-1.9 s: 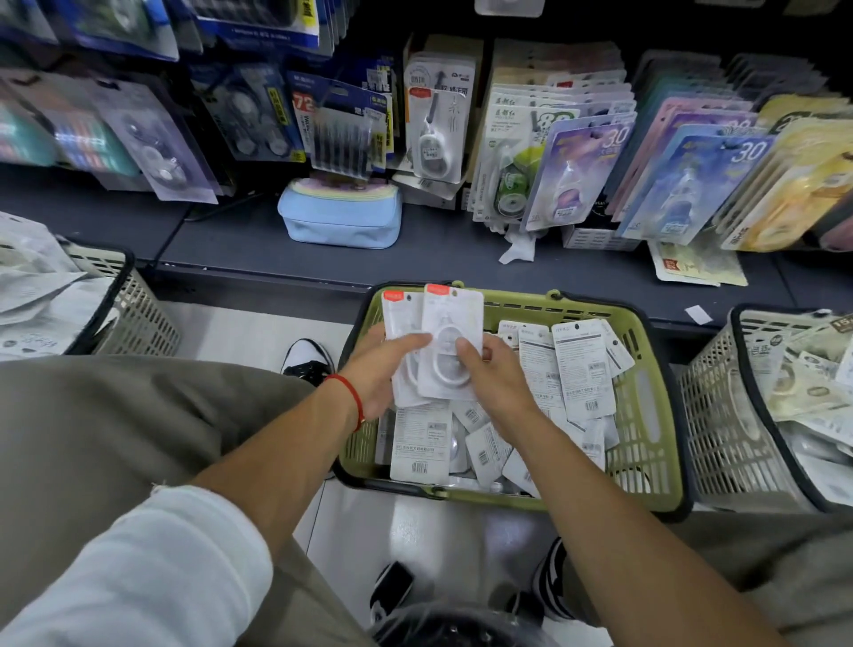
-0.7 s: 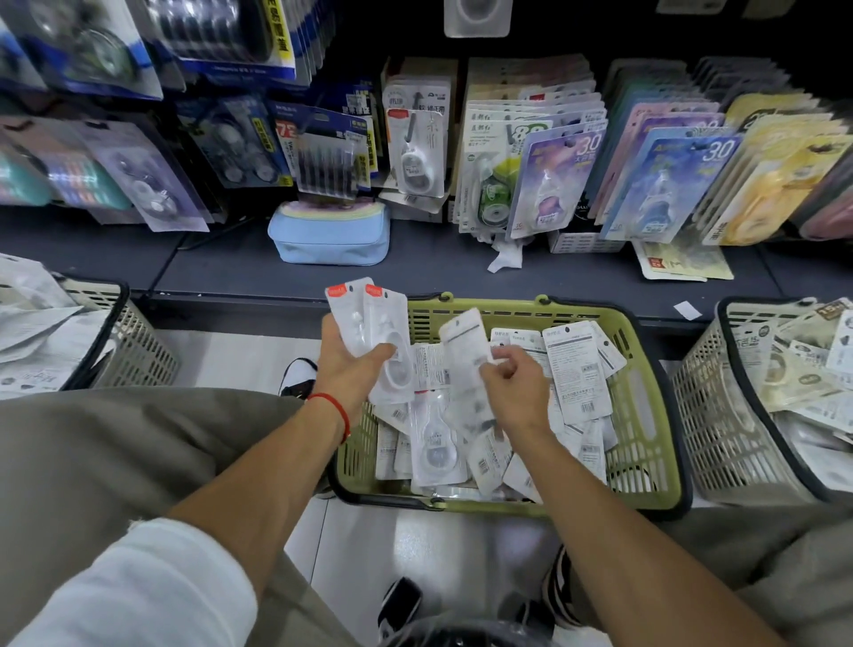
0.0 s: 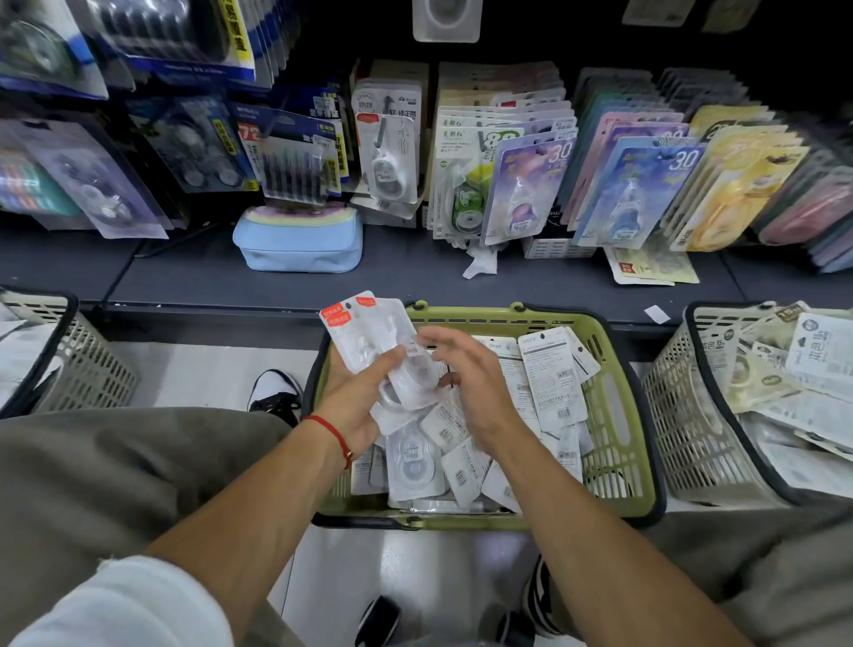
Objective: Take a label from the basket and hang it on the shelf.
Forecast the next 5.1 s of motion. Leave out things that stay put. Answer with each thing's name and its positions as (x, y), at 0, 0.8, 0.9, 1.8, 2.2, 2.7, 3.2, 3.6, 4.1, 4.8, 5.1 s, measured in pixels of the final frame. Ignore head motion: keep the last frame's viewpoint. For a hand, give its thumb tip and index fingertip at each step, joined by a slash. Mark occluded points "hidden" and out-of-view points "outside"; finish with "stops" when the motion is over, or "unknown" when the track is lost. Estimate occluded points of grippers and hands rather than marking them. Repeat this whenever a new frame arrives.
white correction tape pack with red tag: (346, 341) (378, 295) (375, 277) outside outside outside outside outside (320, 5) outside (361, 1)
white correction tape pack with red tag: (377, 336) (370, 363) (367, 347) (277, 47) (240, 20) (306, 28) (340, 45) (334, 22) outside outside outside
white correction tape pack with red tag: (413, 363) (423, 352) (422, 337) outside outside outside outside outside outside hidden hidden
white correction tape pack with red tag: (552, 378) (571, 353) (543, 320) outside outside outside hidden hidden hidden hidden hidden
left hand: (410, 356)/(389, 327) (414, 361)/(392, 324) (412, 345)/(390, 312) (360, 79)/(294, 1) (340, 51)/outside (370, 22)/outside (358, 22)/outside outside (370, 41)/outside (338, 69)/outside (379, 79)/(332, 6)
right hand: (431, 351)/(417, 333) (601, 370)/(590, 361) (570, 335)/(558, 331) outside outside (405, 43)/(414, 45) outside outside (431, 26)/(442, 27) outside (422, 40)/(430, 52)

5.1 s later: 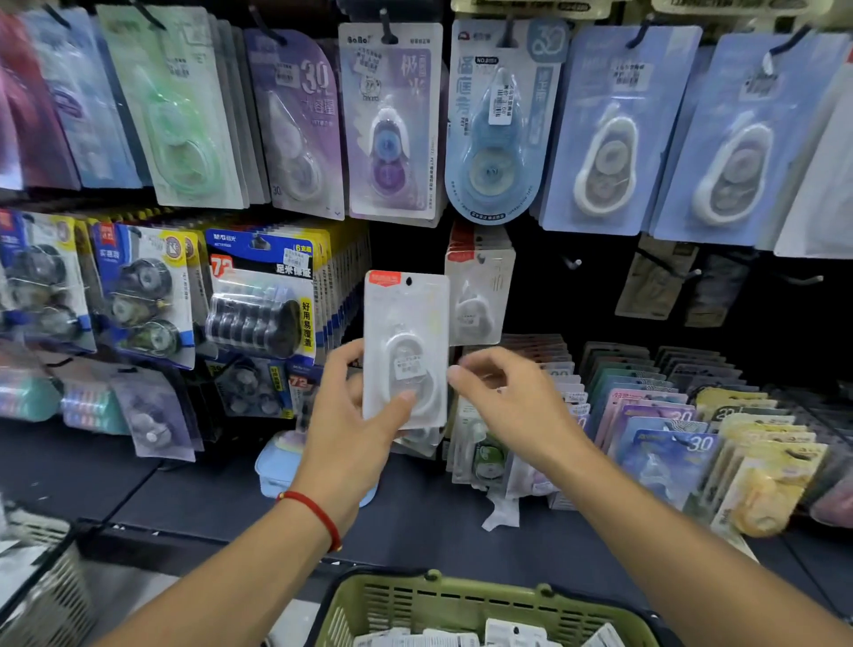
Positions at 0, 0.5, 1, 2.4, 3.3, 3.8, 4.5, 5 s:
white correction tape pack with red tag: (405, 350) (483, 325) (481, 321) stops
left hand: (413, 395)/(383, 346) (457, 410)/(437, 336) (462, 406)/(438, 332) outside outside/(411, 643) outside outside/(396, 640) outside
right hand: (451, 367)/(457, 367) (492, 329)/(492, 333) (488, 321)/(491, 328) outside outside outside outside outside

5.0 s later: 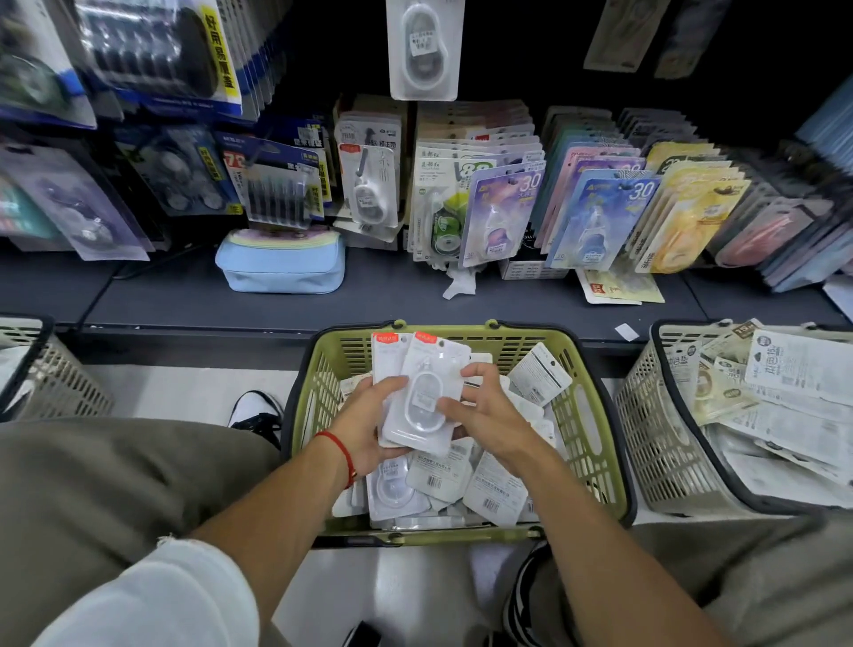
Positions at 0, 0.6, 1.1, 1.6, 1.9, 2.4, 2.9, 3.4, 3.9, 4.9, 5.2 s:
white correction tape pack with red tag: (377, 367) (368, 368) (375, 302) outside outside outside outside outside outside (306, 16) (301, 31)
white correction tape pack with red tag: (391, 367) (378, 369) (386, 303) (311, 43) (257, 27) (257, 23) (312, 76) (289, 64) (288, 64) (428, 42) (427, 29)
white correction tape pack with red tag: (426, 394) (409, 397) (415, 319) (352, 36) (330, 35) (337, 35) (437, 9) (435, 12) (430, 33) hidden hidden
white correction tape pack with red tag: (517, 443) (517, 435) (470, 322) (420, 70) (437, 13) outside hidden hidden hidden hidden hidden
left hand: (414, 385)/(408, 379) (415, 400)/(390, 377) (431, 330)/(398, 305) (386, 72)/(331, 40) (341, 44)/(271, 3) (343, 42)/(279, 7) (339, 71)/(293, 36) (320, 64)/(264, 21) (322, 61)/(265, 17) (340, 78)/(310, 34) (329, 89)/(300, 44)
right hand: (436, 402)/(458, 374) (471, 457)/(528, 422) (488, 313)/(479, 290) (429, 77)/(443, 78) (451, 22)/(462, 15) (433, 23)/(444, 21) (442, 6)/(444, 18) outside (431, 12)/(451, 38) outside/(450, 36) (430, 100)/(427, 45)

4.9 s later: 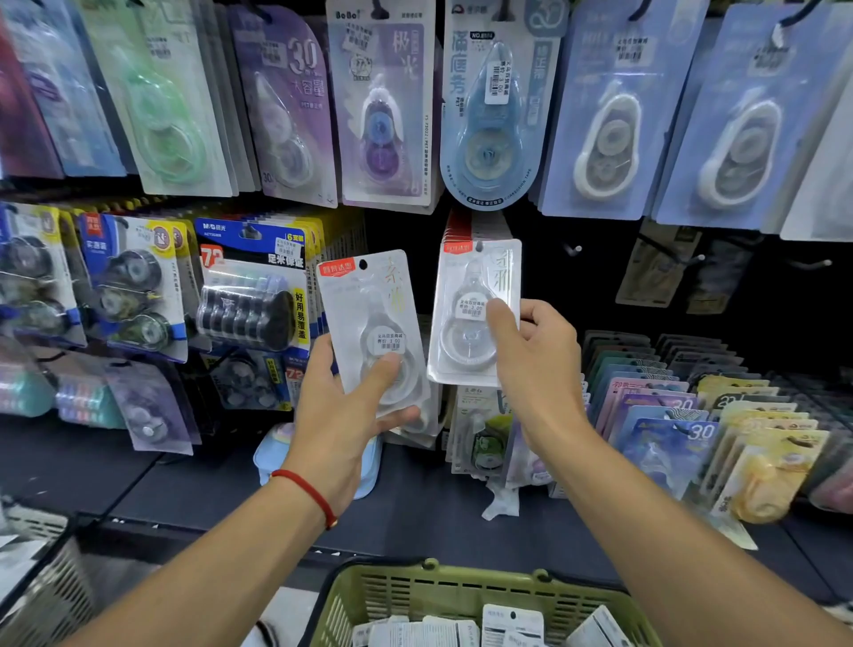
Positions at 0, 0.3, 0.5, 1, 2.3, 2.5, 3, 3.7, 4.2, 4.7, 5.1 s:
white correction tape pack with red tag: (373, 334) (368, 338) (378, 346) (554, 328) (605, 386) stops
white correction tape pack with red tag: (476, 313) (475, 299) (476, 298) (465, 335) stops
green shopping basket: (488, 614) (488, 614) (488, 614) (488, 614) outside outside outside outside outside stops
left hand: (396, 358)/(375, 324) (385, 362)/(366, 327) (391, 374)/(376, 338) (487, 372)/(488, 325) outside/(335, 588) outside/(357, 590) outside/(415, 598) outside/(449, 617) outside outside outside
right hand: (498, 296)/(495, 321) (476, 361)/(474, 319) (468, 376)/(461, 331) (560, 344)/(568, 336) outside/(671, 620) outside/(698, 622) outside/(758, 630) outside outside outside outside

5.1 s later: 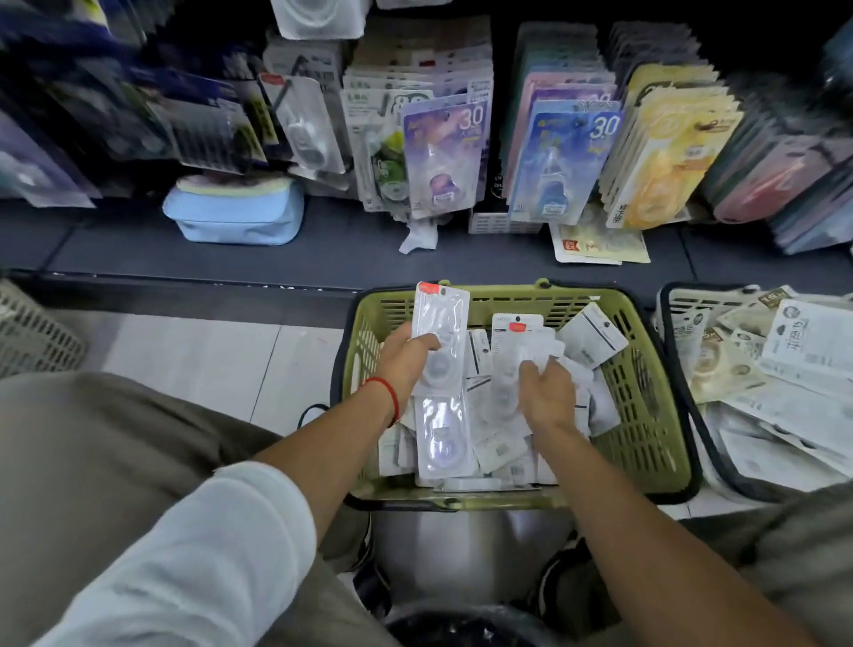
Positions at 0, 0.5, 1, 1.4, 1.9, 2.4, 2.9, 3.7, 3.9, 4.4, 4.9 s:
white correction tape pack with red tag: (439, 339) (430, 323) (441, 313) (424, 302) (360, 265) outside outside outside outside outside outside
white correction tape pack with red tag: (520, 374) (461, 329) (467, 322) (440, 309) (376, 285) (383, 86) outside outside outside outside outside
white correction tape pack with red tag: hidden (533, 369) (512, 323) (469, 316) (416, 286) (448, 113) outside outside outside outside outside
white correction tape pack with red tag: (444, 435) (444, 435) (444, 435) (444, 435) (441, 428) (537, 184) outside outside outside hidden hidden
left hand: (438, 341)/(442, 327) (465, 345)/(453, 318) (474, 336)/(456, 301) (475, 337)/(453, 298) (415, 309)/(396, 276) (436, 150)/(404, 71) outside outside outside outside outside
right hand: (529, 366)/(520, 365) (543, 361)/(565, 360) (514, 317)/(529, 316) (481, 307)/(467, 282) (428, 419)/(474, 400) (543, 178)/(538, 168) outside outside outside outside outside

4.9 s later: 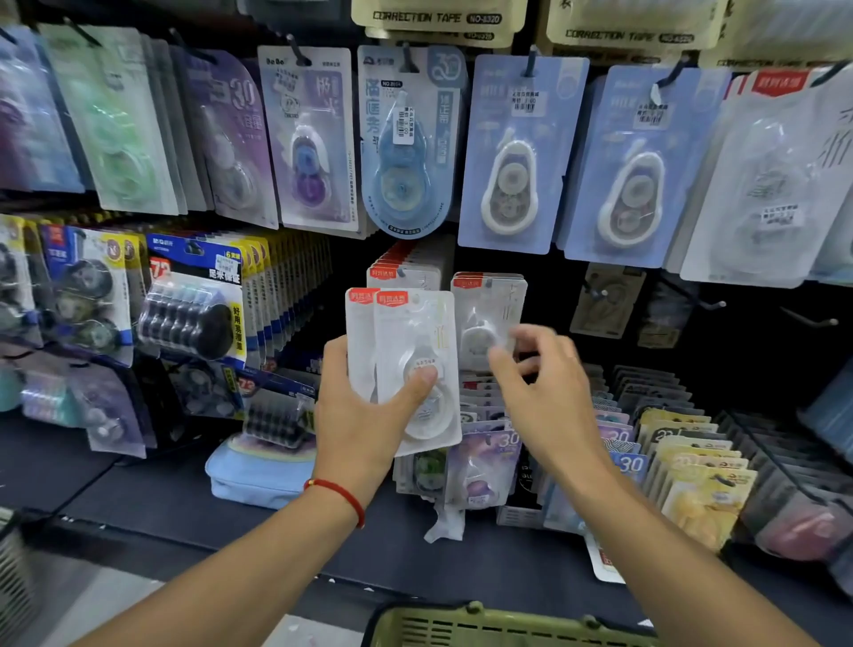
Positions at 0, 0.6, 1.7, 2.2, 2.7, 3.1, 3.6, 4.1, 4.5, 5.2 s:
white correction tape pack with red tag: (360, 344) (394, 364) (484, 345) (489, 346) (469, 325) (461, 309) (470, 291) (485, 322) hidden hidden
white correction tape pack with red tag: (417, 370) (494, 347) hidden hidden hidden hidden hidden hidden hidden hidden
left hand: (431, 368)/(380, 333) (392, 370)/(384, 341) (436, 399)/(439, 352) (415, 411)/(411, 381) (397, 361)/(413, 315) (422, 357)/(418, 302) (414, 376)/(417, 313) outside outside outside
right hand: (491, 348)/(505, 330) (507, 343)/(504, 362) (491, 347)/(494, 331) (495, 354)/(501, 336) (487, 344)/(503, 318) (474, 343)/(476, 309) (486, 347)/(472, 299) (539, 594)/(532, 594) outside outside

